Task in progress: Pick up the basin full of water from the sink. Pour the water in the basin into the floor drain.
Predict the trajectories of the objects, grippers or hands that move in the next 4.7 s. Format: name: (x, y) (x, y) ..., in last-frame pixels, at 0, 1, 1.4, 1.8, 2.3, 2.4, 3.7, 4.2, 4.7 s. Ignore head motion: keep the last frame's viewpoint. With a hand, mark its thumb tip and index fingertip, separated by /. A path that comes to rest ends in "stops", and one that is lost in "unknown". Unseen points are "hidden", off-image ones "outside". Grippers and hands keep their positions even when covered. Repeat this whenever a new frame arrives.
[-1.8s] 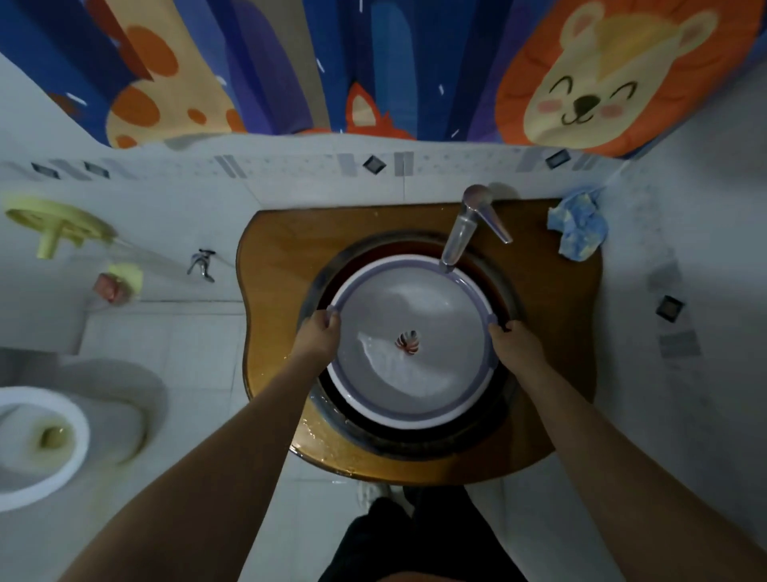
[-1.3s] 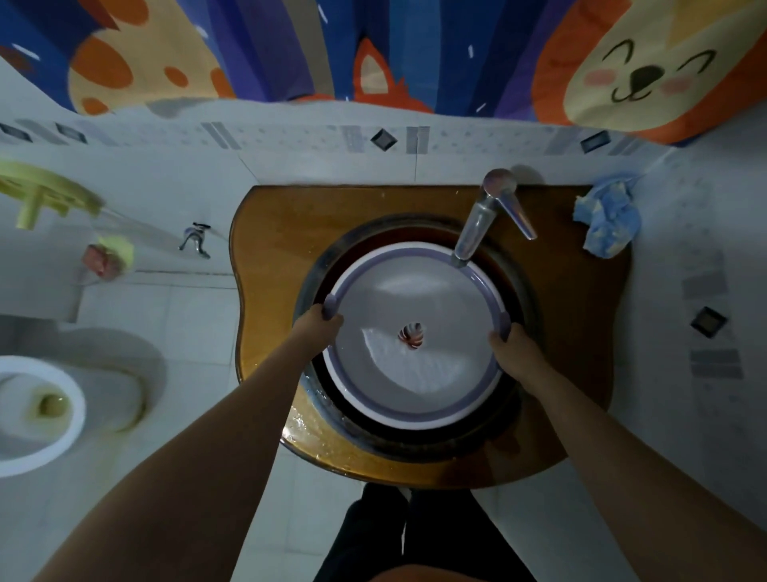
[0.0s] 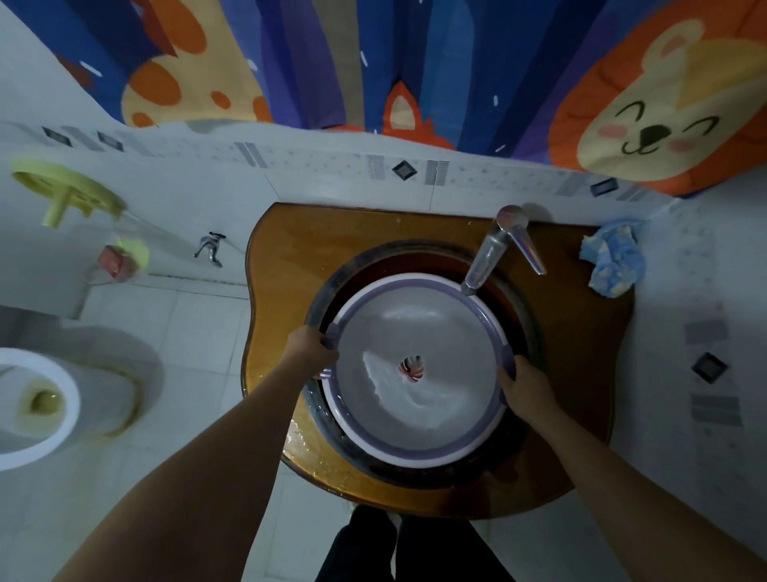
white plastic basin with purple rim: (416, 370) (401, 375) (386, 376) (357, 368) (249, 390) (211, 402) (141, 388) (216, 387) (253, 383)
left hand: (334, 358)/(328, 358) (313, 357)/(303, 354) (292, 362)/(279, 361) (254, 363)/(241, 366) (124, 412)/(111, 420) (89, 423)/(76, 431) (70, 427)/(61, 428) (166, 409)/(159, 409) (215, 398)/(211, 399)
right hand: (497, 366)/(502, 370) (492, 368)/(497, 383) (476, 360)/(478, 369) (448, 339)/(452, 349) (334, 343)/(345, 350) (302, 349)/(314, 356) (191, 342)/(200, 347) (254, 357)/(264, 353) (282, 359)/(289, 361)

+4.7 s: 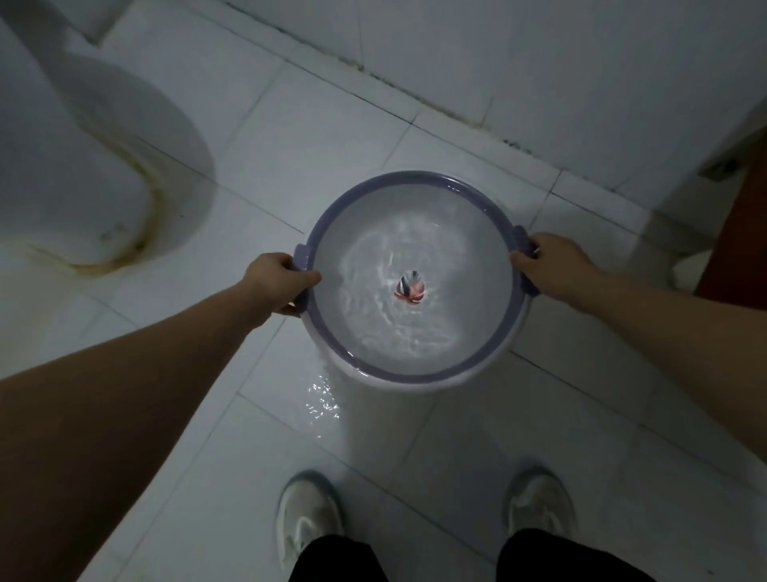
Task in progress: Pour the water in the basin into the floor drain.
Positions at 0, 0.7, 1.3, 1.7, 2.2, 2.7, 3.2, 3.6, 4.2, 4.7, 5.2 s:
white plastic basin with purple rim: (415, 280) (426, 260) (425, 260) (427, 249) (430, 252) (432, 250) (434, 251) stops
left hand: (319, 277)/(309, 277) (339, 251)/(330, 255) (344, 255)/(332, 254) (344, 251)/(332, 249) (348, 250)/(335, 247) (347, 252)/(334, 247) (347, 252)/(332, 247) (346, 250)/(332, 244) (346, 254)/(332, 249) stops
right hand: (511, 251)/(521, 262) (513, 235)/(517, 246) (509, 237)/(514, 244) (508, 227)/(513, 233) (512, 228)/(518, 237) (513, 228)/(522, 235) (518, 230)/(526, 235) (523, 230)/(530, 233) (526, 228)/(531, 238) stops

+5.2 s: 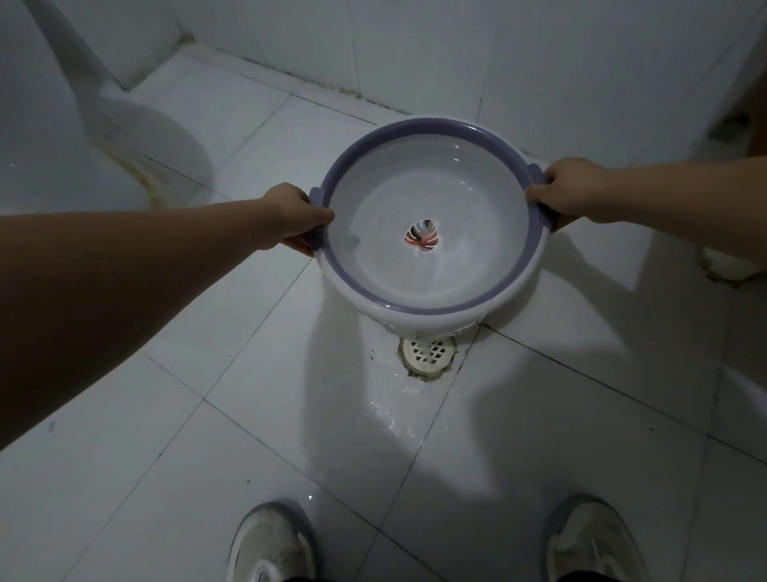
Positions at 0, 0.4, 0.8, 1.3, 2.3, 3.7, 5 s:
white plastic basin with purple rim: (430, 222) (431, 224) (431, 224) (432, 227) (432, 232) (433, 241) (433, 238)
left hand: (329, 223)/(317, 223) (331, 224)/(320, 224) (333, 226)/(321, 226) (332, 231)/(322, 229) (332, 232)/(324, 231) (335, 243)/(325, 245) (337, 242)/(328, 242)
right hand: (528, 191)/(535, 205) (527, 193)/(534, 205) (528, 195)/(535, 208) (528, 196)/(536, 213) (528, 204)/(535, 218) stops

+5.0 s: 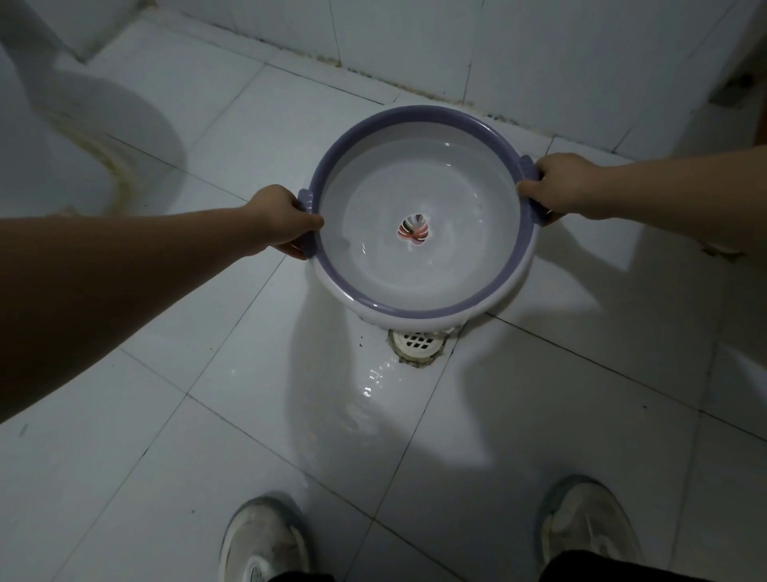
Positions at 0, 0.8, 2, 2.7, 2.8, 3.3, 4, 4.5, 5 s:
white plastic basin with purple rim: (421, 217) (421, 219) (420, 221) (422, 223) (423, 222) (420, 215) (418, 206) stops
right hand: (520, 182)/(529, 199) (520, 184)/(528, 205) (519, 189)/(529, 209) (524, 187)/(532, 205) (526, 187)/(532, 205) (522, 183)/(531, 198) (519, 168)/(528, 184) (522, 163)/(533, 182) (525, 165)/(535, 184)

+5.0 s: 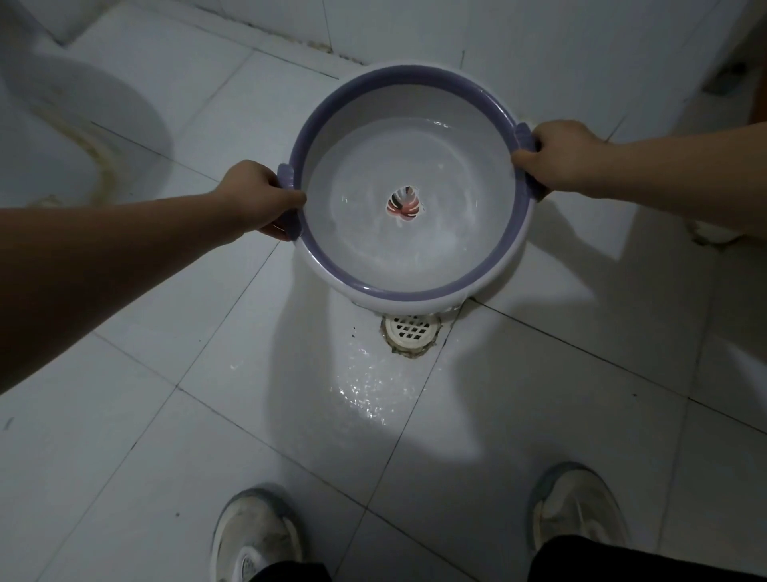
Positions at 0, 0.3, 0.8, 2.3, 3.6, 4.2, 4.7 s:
right hand: (518, 152)/(528, 172) (518, 154)/(529, 172) (522, 150)/(533, 168) (523, 157)/(533, 174) (514, 172)/(526, 183) stops

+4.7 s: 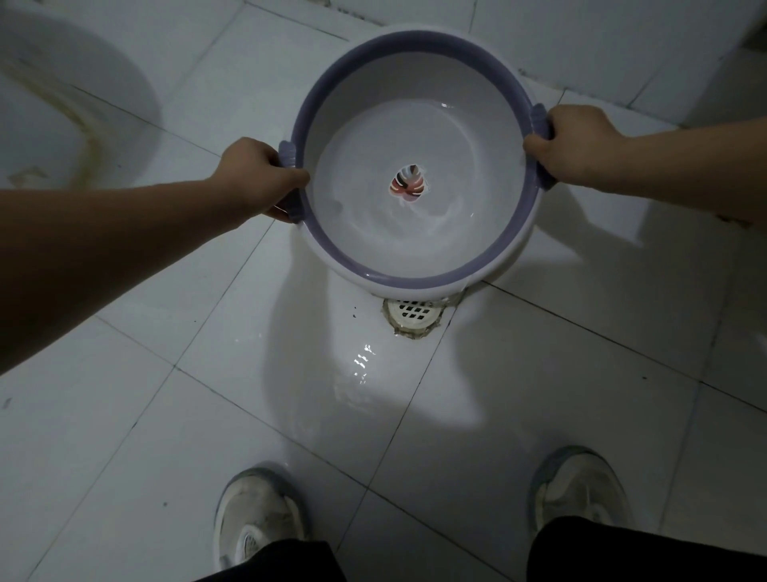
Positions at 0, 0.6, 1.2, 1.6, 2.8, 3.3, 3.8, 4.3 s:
white plastic basin with purple rim: (416, 163) (413, 159) (415, 158) (414, 159) (413, 151) stops
left hand: (301, 182)/(296, 185) (299, 180)/(295, 182) (298, 179)/(294, 180) (297, 179)/(292, 180) (292, 171)/(289, 173) stops

